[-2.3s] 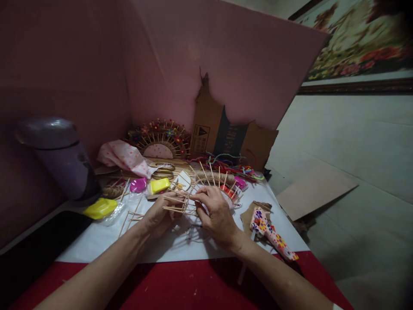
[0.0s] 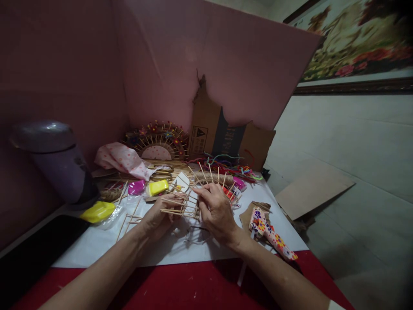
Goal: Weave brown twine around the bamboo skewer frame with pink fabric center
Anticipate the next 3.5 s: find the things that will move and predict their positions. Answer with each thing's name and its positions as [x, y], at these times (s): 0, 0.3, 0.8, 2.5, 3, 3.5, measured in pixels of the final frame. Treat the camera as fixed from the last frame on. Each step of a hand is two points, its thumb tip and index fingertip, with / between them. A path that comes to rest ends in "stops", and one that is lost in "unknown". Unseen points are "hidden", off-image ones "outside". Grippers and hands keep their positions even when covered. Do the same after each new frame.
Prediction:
right hand: [202, 200]/[193, 192] [200, 209]/[191, 206] [199, 209]/[188, 205] [196, 213]/[184, 208] stops

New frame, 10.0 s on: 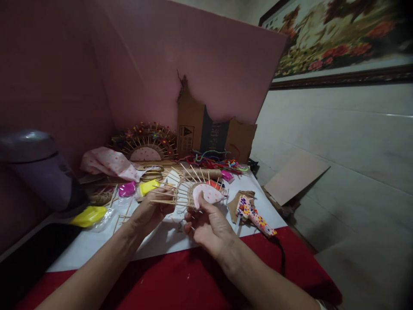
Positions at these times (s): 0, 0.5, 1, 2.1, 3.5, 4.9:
bamboo skewer frame with pink fabric center: [199, 190] [216, 177] [211, 188] [218, 181] [210, 188] [208, 190]
left hand: [176, 196]/[174, 192] [186, 200]/[185, 202] [190, 202]/[186, 207] [182, 198]/[179, 202] [187, 198]/[185, 204] [187, 198]/[181, 201]
right hand: [197, 197]/[196, 204] [212, 194]/[202, 192] [209, 208]/[199, 206] [213, 197]/[207, 197] [214, 207]/[207, 208] [211, 207]/[198, 213]

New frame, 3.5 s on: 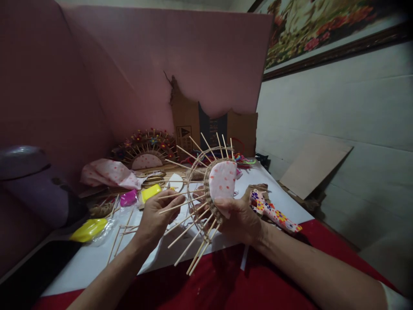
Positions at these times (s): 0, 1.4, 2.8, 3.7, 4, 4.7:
left hand: [186, 197]/[184, 204] [186, 197]/[180, 202] [185, 198]/[181, 202] [190, 206]/[186, 210] stops
right hand: [217, 204]/[209, 205] [213, 203]/[199, 213] [213, 203]/[197, 212] [215, 194]/[203, 196] stops

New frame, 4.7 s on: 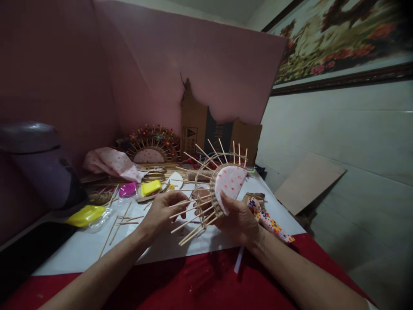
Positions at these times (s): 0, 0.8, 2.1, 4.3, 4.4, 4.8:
bamboo skewer frame with pink fabric center: [219, 182] [213, 185] [221, 174] stops
left hand: [192, 203]/[190, 207] [183, 191]/[182, 197] [173, 177]/[166, 188] unknown
right hand: [220, 193]/[208, 196] [221, 202]/[209, 212] [224, 196]/[213, 200] [226, 198]/[219, 199] [225, 196]/[218, 199] [226, 193]/[217, 196]

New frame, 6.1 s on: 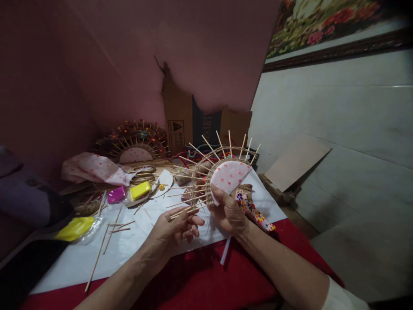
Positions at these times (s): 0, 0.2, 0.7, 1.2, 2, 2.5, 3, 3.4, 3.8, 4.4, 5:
left hand: [192, 212]/[197, 214] [189, 209]/[195, 213] [187, 211]/[193, 213] [187, 210]/[194, 213] [185, 209]/[193, 216] [185, 210]/[193, 218] [185, 212]/[190, 214] [184, 213]/[190, 212] [186, 217]/[191, 219] [187, 221]/[194, 217] [184, 222]/[194, 210]
right hand: [211, 187]/[205, 184] [210, 187]/[203, 182] [211, 188]/[209, 182] [213, 187]/[208, 181] [215, 187]/[211, 182] [213, 188]/[206, 185] [213, 186]/[206, 183] [215, 189]/[213, 183] [214, 188]/[212, 183] [214, 186]/[211, 181] [216, 186]/[215, 180]

